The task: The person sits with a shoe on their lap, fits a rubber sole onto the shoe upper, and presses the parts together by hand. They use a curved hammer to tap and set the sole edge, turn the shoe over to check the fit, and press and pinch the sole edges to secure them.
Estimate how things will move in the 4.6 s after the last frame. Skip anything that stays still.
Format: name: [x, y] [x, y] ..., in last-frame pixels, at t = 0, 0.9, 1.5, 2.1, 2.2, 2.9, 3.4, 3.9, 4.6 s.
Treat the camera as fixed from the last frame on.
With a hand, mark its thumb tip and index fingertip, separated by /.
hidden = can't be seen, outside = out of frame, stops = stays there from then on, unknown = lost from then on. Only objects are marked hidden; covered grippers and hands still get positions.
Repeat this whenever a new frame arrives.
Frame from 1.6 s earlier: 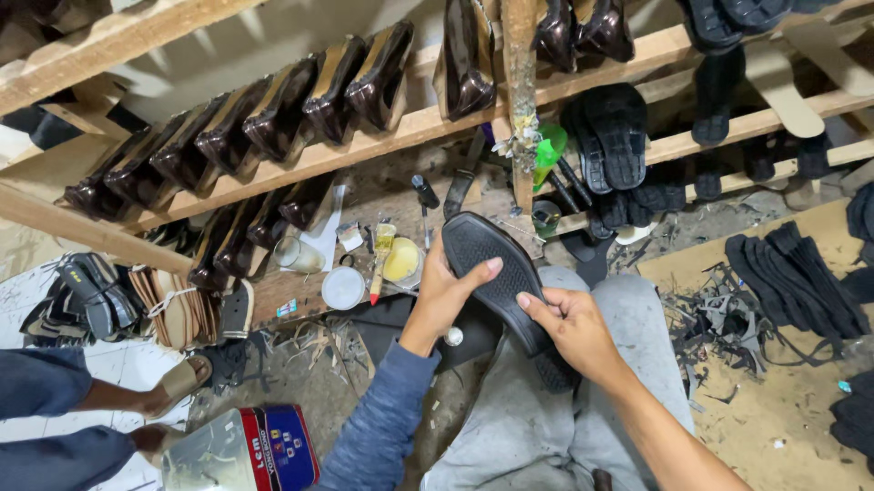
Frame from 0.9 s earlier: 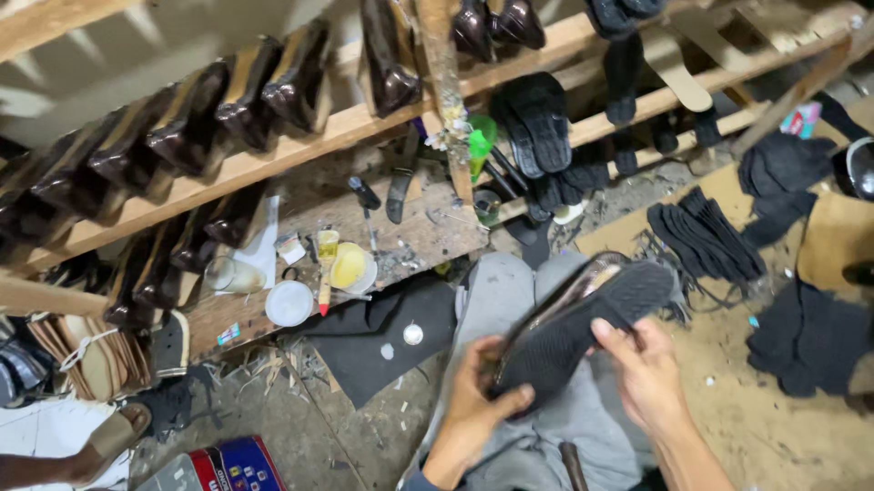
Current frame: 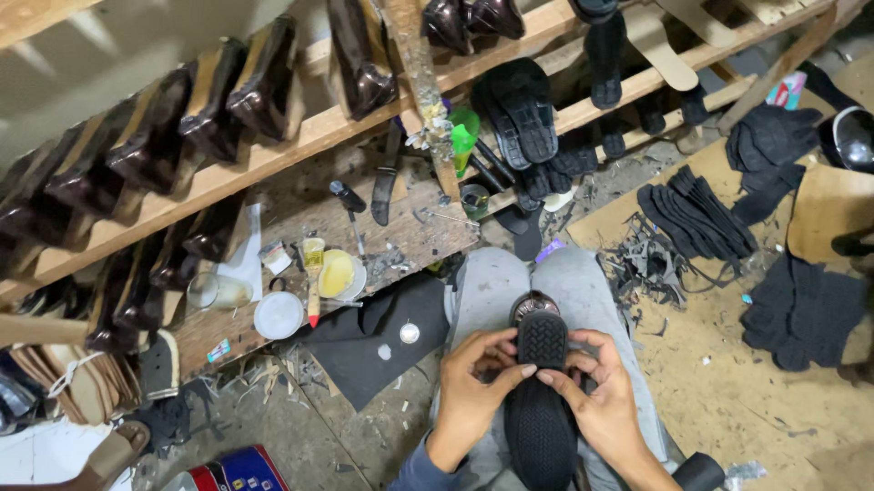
glossy brown shoe with black rubber sole: [541, 396] [546, 368] [546, 362] [559, 365] [574, 334] [596, 240] [563, 239] [531, 304] [532, 308]
left hand: [530, 368]/[517, 332] [535, 346]/[521, 320] [535, 336]/[496, 306] [578, 368]/[556, 295] [593, 359]/[573, 276] [610, 243]/[601, 189] [539, 234]/[522, 185] [500, 333]/[480, 291] [496, 324]/[475, 295]
right hand: [544, 375]/[566, 336] [562, 359]/[569, 327] [557, 353]/[591, 307] [581, 396]/[614, 282] [615, 388]/[625, 253] [621, 253]/[600, 176] [554, 254]/[565, 154] [518, 330]/[528, 303] [545, 326]/[546, 298]

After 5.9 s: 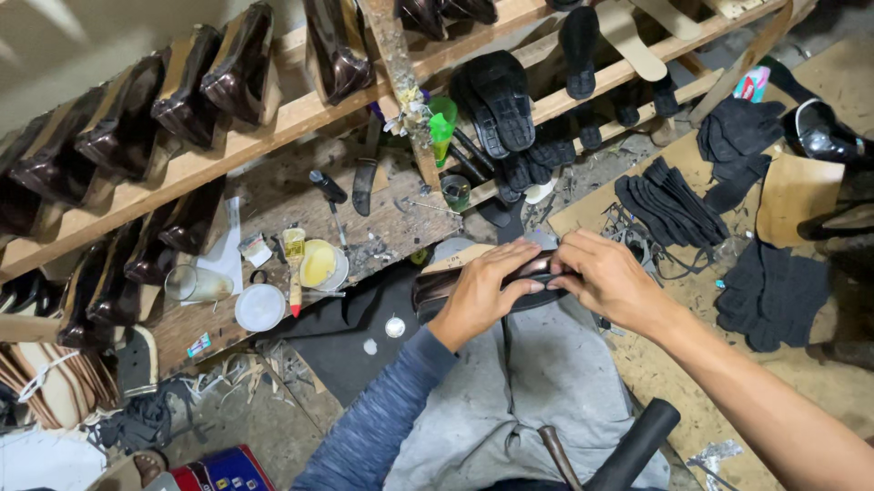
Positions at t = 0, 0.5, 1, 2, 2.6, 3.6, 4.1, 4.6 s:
glossy brown shoe with black rubber sole: [503, 284] [500, 287] [498, 292] [529, 272] [511, 295] [500, 297] [498, 297] [509, 296]
left hand: [540, 289]/[536, 247] [548, 291]/[546, 252] [551, 293]/[546, 249] [536, 267]/[529, 230] [483, 340]/[481, 293] [535, 317]/[525, 298] [533, 306]/[523, 286] [540, 303]/[529, 295]
right hand: [554, 287]/[561, 268] [561, 288]/[561, 273] [571, 293]/[575, 276] [592, 261]/[589, 197] [557, 323]/[561, 278] [560, 314]/[566, 295] [557, 310]/[565, 287] [557, 317]/[546, 276]

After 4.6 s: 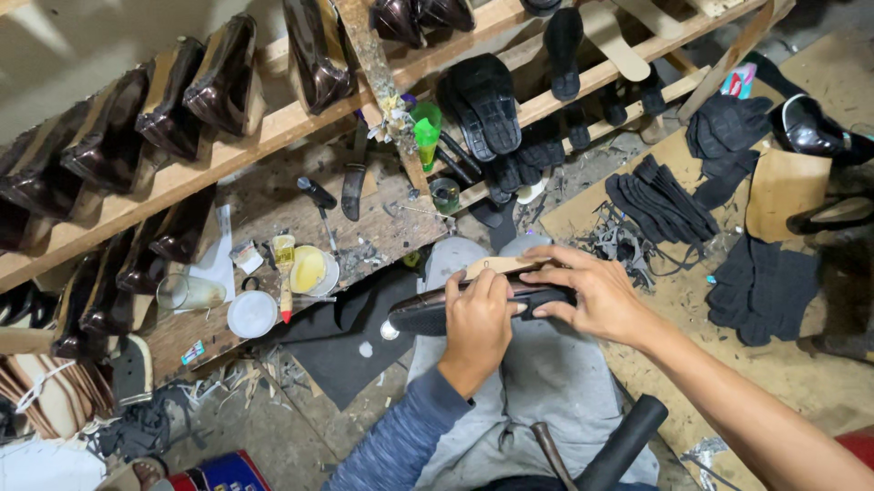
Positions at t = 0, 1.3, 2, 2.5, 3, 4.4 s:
left hand: [521, 303]/[509, 295] [495, 309]/[487, 302] [492, 308]/[480, 281] [482, 327]/[471, 323] [478, 309]/[467, 306] [470, 314]/[460, 311]
right hand: [536, 317]/[524, 277] [515, 308]/[517, 293] [517, 303]/[522, 280] [499, 313]/[507, 301] [495, 303]/[503, 286] [491, 310]/[495, 301]

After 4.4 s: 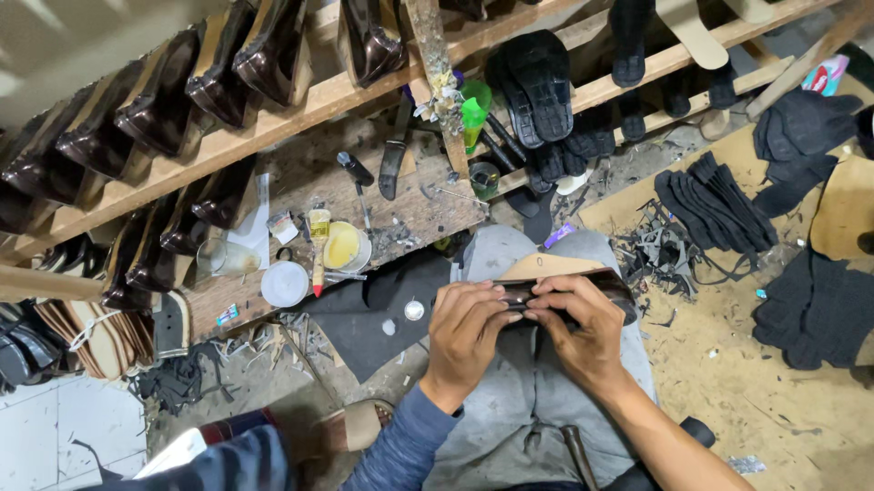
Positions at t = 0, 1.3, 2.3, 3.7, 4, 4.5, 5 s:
glossy brown shoe with black rubber sole: [535, 296] [524, 302] [521, 315] [558, 185] [554, 216] [556, 215] [533, 202]
left hand: [510, 311]/[500, 307] [492, 318]/[483, 313] [501, 343]/[491, 304] [509, 221]/[505, 175] [507, 247]/[501, 206] [507, 249]/[499, 207] [487, 199]/[470, 168]
right hand: [532, 308]/[537, 299] [511, 316]/[527, 299] [510, 334]/[519, 314] [625, 118]/[603, 121] [615, 153]/[594, 165] [617, 155]/[594, 166] [626, 187]/[587, 179]

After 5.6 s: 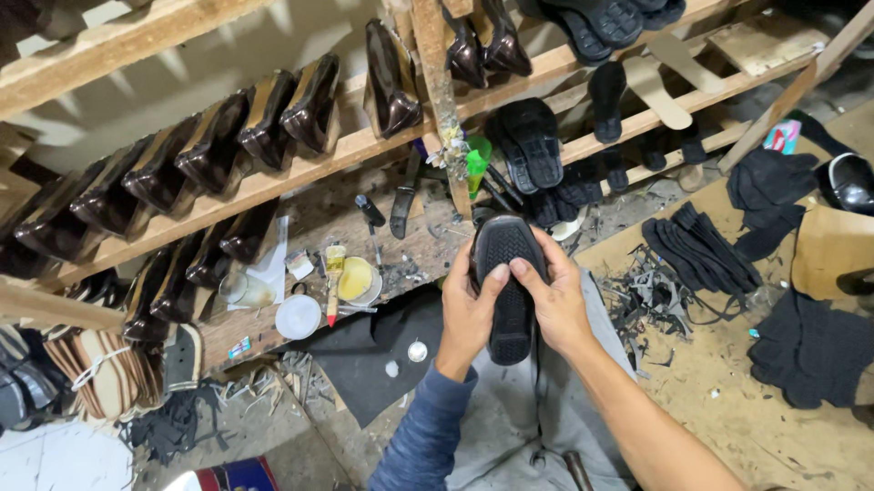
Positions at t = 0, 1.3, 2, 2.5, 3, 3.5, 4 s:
glossy brown shoe with black rubber sole: [508, 286] [493, 276] [488, 275] [503, 292] [500, 379] [522, 422] [523, 425]
curved metal hammer with black handle: [580, 475] [580, 475] [580, 475] [580, 475] [634, 470] [625, 407] [594, 383]
left hand: [504, 264]/[492, 234] [491, 271]/[470, 226] [503, 296]/[461, 227] [498, 296]/[473, 244] [503, 339]/[485, 274] [516, 306]/[526, 307] [508, 298]/[547, 323]
right hand: [513, 262]/[519, 230] [496, 286]/[499, 240] [495, 314]/[499, 235] [508, 340]/[506, 298] outside/[615, 486] [600, 418]/[615, 395] [579, 392]/[569, 379]

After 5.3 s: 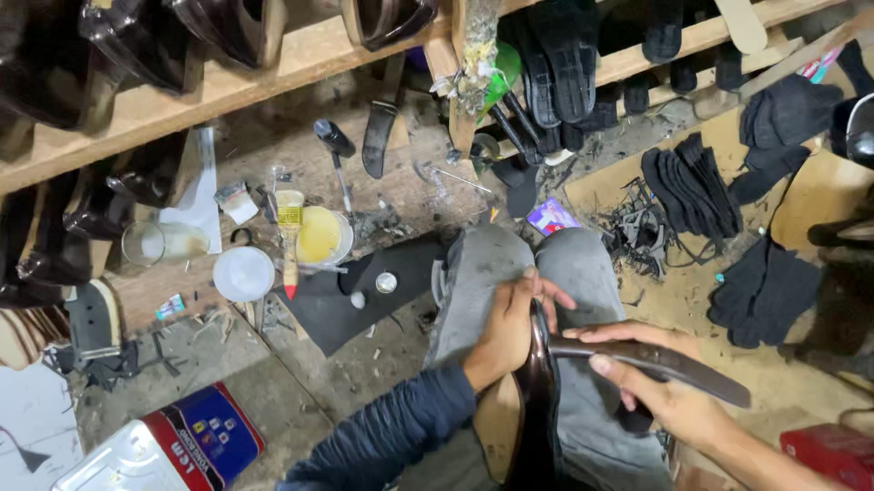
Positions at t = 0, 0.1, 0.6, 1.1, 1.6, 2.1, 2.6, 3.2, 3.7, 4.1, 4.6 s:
glossy brown shoe with black rubber sole: [530, 402] [529, 387] [531, 392] [528, 396] [591, 390] [598, 385] [593, 423] [589, 446] [585, 451] [581, 441] [501, 389]
curved metal hammer with black handle: [645, 366] [631, 358] [643, 342] [640, 315] [750, 417] outside outside outside outside outside outside
left hand: [529, 269]/[564, 304] [528, 268]/[566, 303] [529, 273]/[561, 307] [529, 273]/[554, 305] [598, 323]/[649, 294] [624, 300]/[679, 305] [626, 339]/[640, 386] [630, 380]/[622, 413] [637, 396]/[654, 395] [639, 385]/[656, 384] [476, 372]/[460, 334]
right hand: [596, 365]/[584, 345] [607, 343]/[588, 329] [591, 345]/[581, 323] [579, 329]/[567, 304] [694, 370]/[672, 334] [686, 462]/[680, 411] [676, 468]/[657, 417] [668, 471]/[655, 419] [673, 472]/[655, 421] [665, 443]/[636, 401] [598, 489]/[577, 451]

